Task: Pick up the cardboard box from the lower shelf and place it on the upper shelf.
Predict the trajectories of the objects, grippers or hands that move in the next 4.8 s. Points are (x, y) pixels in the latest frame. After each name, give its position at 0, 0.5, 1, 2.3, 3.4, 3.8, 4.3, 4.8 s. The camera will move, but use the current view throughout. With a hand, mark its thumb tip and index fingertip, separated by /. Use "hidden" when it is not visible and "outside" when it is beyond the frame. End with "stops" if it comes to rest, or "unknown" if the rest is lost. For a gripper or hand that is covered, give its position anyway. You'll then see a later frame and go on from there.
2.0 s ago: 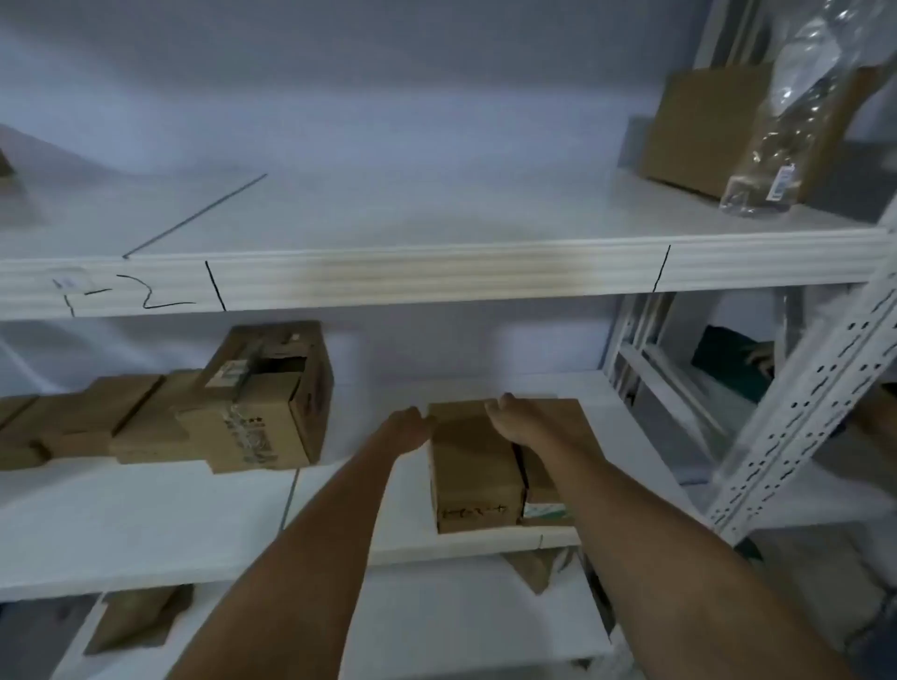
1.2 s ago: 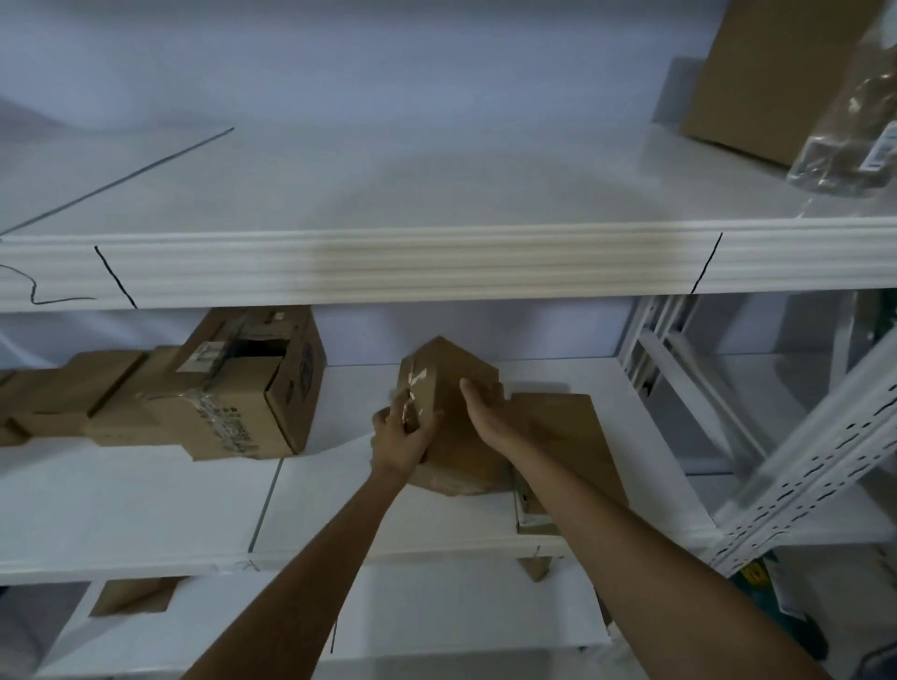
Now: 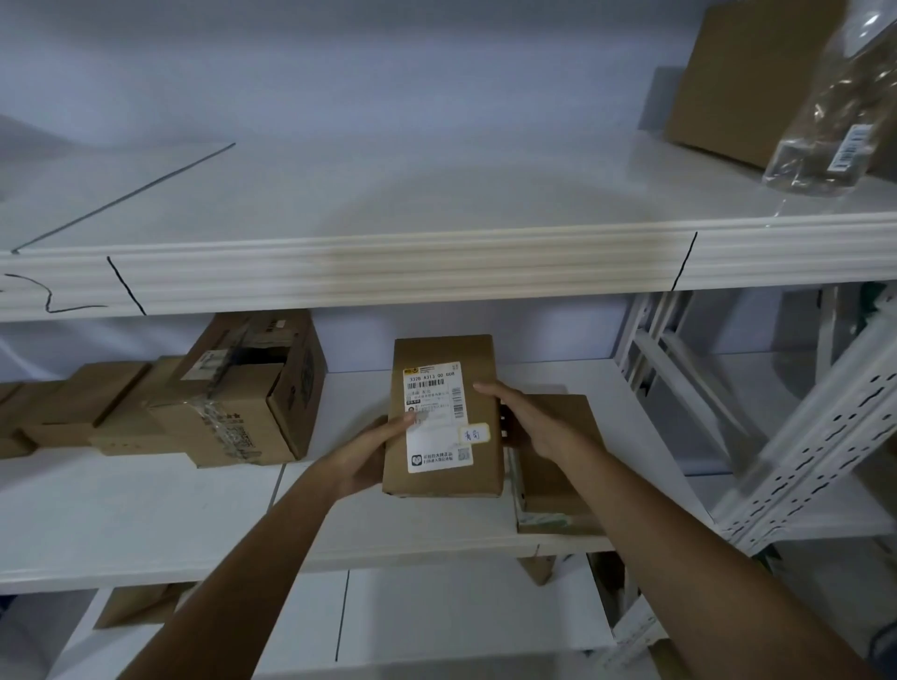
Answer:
cardboard box with white shipping label: (444, 416) (450, 417) (451, 419) (302, 584) outside outside outside (21, 129)
left hand: (423, 420)/(423, 419) (424, 421)/(423, 416) (430, 426)/(430, 416) (194, 643)/(244, 577) outside outside outside outside
right hand: (471, 387)/(468, 403) (474, 395)/(481, 387) (476, 397)/(479, 390) (301, 591)/(331, 536) outside outside outside outside/(34, 90)

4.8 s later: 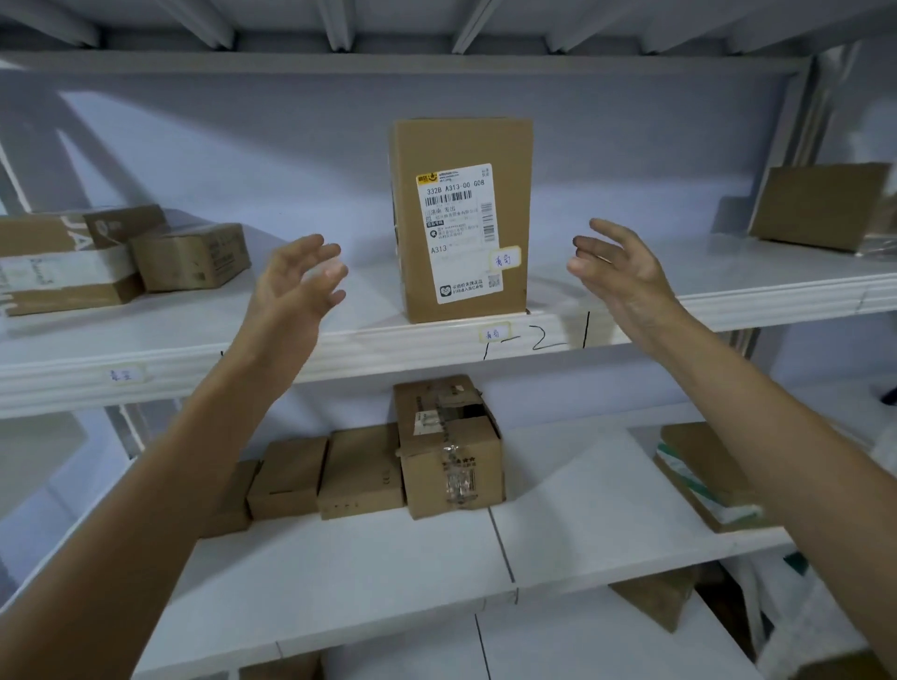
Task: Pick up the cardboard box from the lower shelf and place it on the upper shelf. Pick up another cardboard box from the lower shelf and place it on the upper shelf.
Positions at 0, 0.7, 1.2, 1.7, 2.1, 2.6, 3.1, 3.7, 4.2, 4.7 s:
cardboard box with green tape: (715, 477) (715, 477) (715, 477) (716, 477) (707, 474) (700, 455) (698, 467) (713, 460) (717, 456) (714, 470)
left hand: (338, 270)/(330, 241) (683, 417)/(686, 409) (773, 447)/(728, 444) (729, 461)/(690, 480) (744, 474)/(704, 486) (774, 501)/(723, 456) (798, 528)/(795, 483) (781, 459)/(704, 454) (808, 458)/(709, 446) (829, 480)/(710, 459)
right hand: (567, 270)/(583, 230) (824, 384)/(826, 361) (871, 434)/(850, 426) (765, 456)/(768, 447) (756, 469)/(756, 457) (763, 429)/(751, 444) (757, 440)/(748, 460) (791, 453)/(758, 432) (795, 449)/(762, 431) (793, 461)/(758, 438)

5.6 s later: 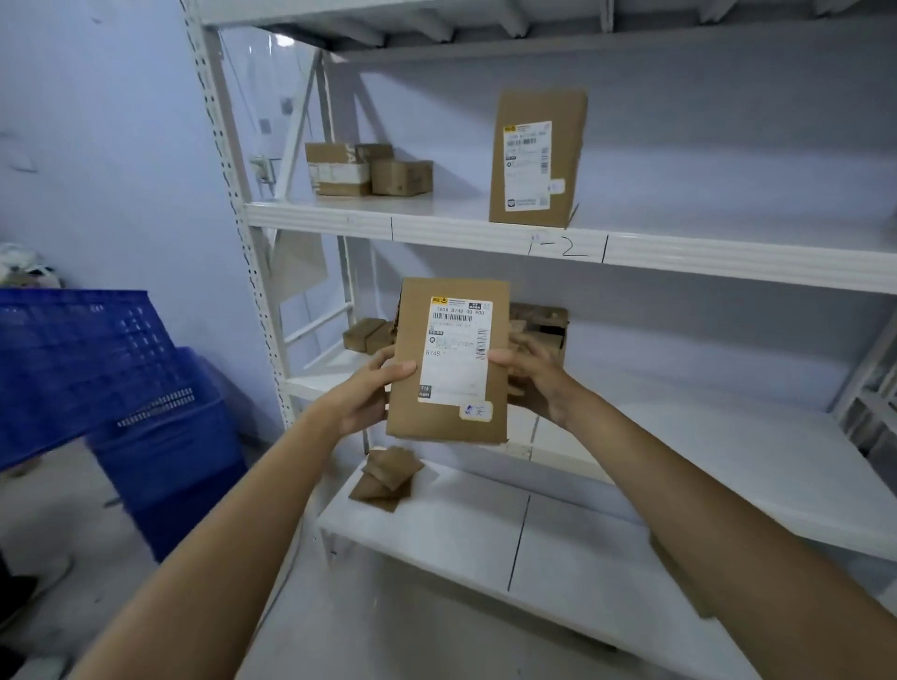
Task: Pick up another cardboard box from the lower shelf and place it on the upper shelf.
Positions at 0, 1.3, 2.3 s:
cardboard box with green tape: (450, 360) (344, 131) (355, 156)
left hand: (419, 375)/(417, 347) (310, 147)/(333, 130) (320, 180)/(348, 153)
right hand: (487, 362)/(493, 340) (363, 138)/(383, 117) (374, 166)/(390, 143)

